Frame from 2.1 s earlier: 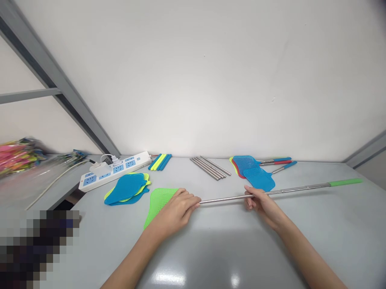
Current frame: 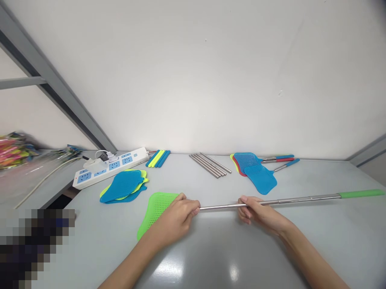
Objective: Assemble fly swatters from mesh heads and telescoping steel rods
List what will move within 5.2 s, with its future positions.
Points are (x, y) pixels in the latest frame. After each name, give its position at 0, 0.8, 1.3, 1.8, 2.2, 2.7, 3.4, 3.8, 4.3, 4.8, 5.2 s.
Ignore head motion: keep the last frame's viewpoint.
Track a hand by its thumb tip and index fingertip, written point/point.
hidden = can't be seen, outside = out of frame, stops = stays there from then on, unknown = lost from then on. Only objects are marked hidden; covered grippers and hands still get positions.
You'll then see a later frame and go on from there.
left hand: (196, 209)/(192, 222) (196, 210)/(191, 222) (197, 212)/(197, 224) (197, 213)/(200, 224) (198, 212)/(200, 223) (201, 212)/(201, 224) (206, 214)/(204, 221) (203, 215)/(198, 225) (207, 220)/(200, 232) stops
right hand: (244, 195)/(252, 216) (242, 199)/(250, 217) (239, 200)/(247, 220) (238, 198)/(245, 220) (235, 199)/(241, 220) (234, 199)/(239, 220) (237, 193)/(247, 213) (242, 189)/(251, 204) (252, 184)/(262, 202) (263, 182)/(269, 187) (269, 185)/(279, 197)

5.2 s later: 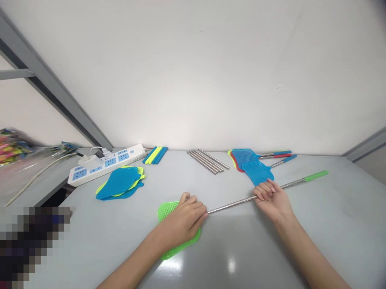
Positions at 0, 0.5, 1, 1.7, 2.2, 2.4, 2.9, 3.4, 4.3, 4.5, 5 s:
green fly swatter with steel rod: (241, 201) (239, 205) (240, 206) (242, 208) (242, 209) (242, 209) (242, 210) (243, 208) (249, 199) stops
left hand: (206, 215)/(199, 226) (203, 214)/(197, 226) (205, 215)/(199, 228) (207, 216)/(202, 229) (209, 217)/(203, 229) (209, 217)/(204, 230) (210, 218)/(205, 230) (211, 218)/(207, 231) (194, 194)/(194, 181) (194, 193)/(193, 181) (197, 197)/(195, 185)
right hand: (266, 180)/(276, 192) (265, 186)/(272, 199) (262, 188)/(268, 203) (259, 189)/(265, 204) (259, 191)/(264, 206) (259, 191)/(263, 207) (258, 192)/(263, 208) (259, 189)/(265, 205) (271, 187)/(277, 201) stops

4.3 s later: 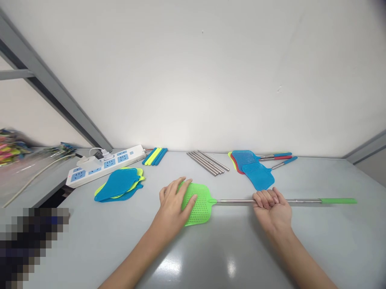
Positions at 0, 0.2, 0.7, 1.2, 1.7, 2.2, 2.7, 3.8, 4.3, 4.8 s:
green fly swatter with steel rod: (250, 201) (250, 202) (249, 203) (248, 203) (244, 201) (237, 203) (237, 203) (229, 199) (233, 206) (235, 209)
left hand: (193, 197)/(194, 183) (193, 195)/(193, 183) (197, 199)/(195, 187) (199, 202)/(195, 187) (198, 202)/(191, 182) (206, 211)/(211, 203) (208, 212)/(211, 217) (201, 207)/(200, 218) (210, 217)/(208, 230) (212, 222)/(212, 235)
right hand: (271, 189)/(278, 204) (271, 189)/(277, 203) (270, 190)/(275, 203) (270, 190)/(275, 203) (266, 187)/(270, 201) (261, 186)/(258, 198) (258, 184)/(259, 193) (272, 184)/(268, 178) (274, 183)/(271, 180) (281, 183)/(273, 179)

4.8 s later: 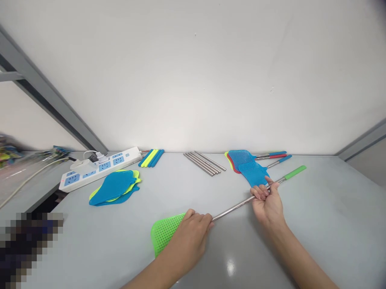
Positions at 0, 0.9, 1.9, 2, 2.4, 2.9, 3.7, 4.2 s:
green fly swatter with steel rod: (232, 209) (203, 202) (208, 192) (208, 191) (216, 196) (228, 191) (232, 204) (235, 207)
left hand: (209, 223)/(209, 236) (209, 203)/(209, 205) (220, 192)/(218, 198) (221, 190)/(217, 197) (232, 199)/(230, 199) (220, 193)/(214, 198) (226, 206)/(224, 212) (225, 210)/(225, 215)
right hand: (276, 182)/(268, 178) (246, 189)/(244, 190) (264, 177)/(261, 178) (263, 178)/(260, 179) (239, 186)/(235, 193) (251, 181)/(248, 191) (254, 190)/(257, 206) (252, 191)/(253, 208)

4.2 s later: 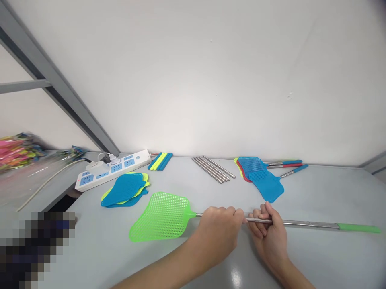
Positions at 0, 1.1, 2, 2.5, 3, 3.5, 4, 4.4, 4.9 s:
green fly swatter with steel rod: (247, 219) (247, 226) (250, 216) (247, 211) (248, 205) (242, 205) (242, 209) (244, 211) (239, 220)
left hand: (237, 222)/(237, 228) (236, 230)/(243, 235) (231, 226)/(226, 237) (226, 218)/(214, 232) (230, 210)/(219, 224) (226, 204)/(217, 214) (224, 208)/(217, 219) (227, 208)/(221, 221) (213, 217)/(216, 231)
right hand: (266, 203)/(268, 222) (260, 205)/(259, 225) (268, 195)/(271, 213) (266, 191)/(268, 208) (263, 191)/(261, 202) (257, 199)/(264, 222) (252, 202)/(260, 226) (252, 203)/(258, 229) (243, 211)/(249, 241)

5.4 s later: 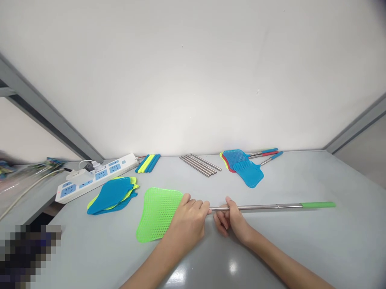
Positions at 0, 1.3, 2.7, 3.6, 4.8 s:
green fly swatter with steel rod: (229, 209) (232, 199) stops
right hand: (224, 198)/(229, 226) (231, 186)/(239, 205) (230, 188)/(237, 204) (230, 186)/(237, 202) (231, 186)/(236, 201)

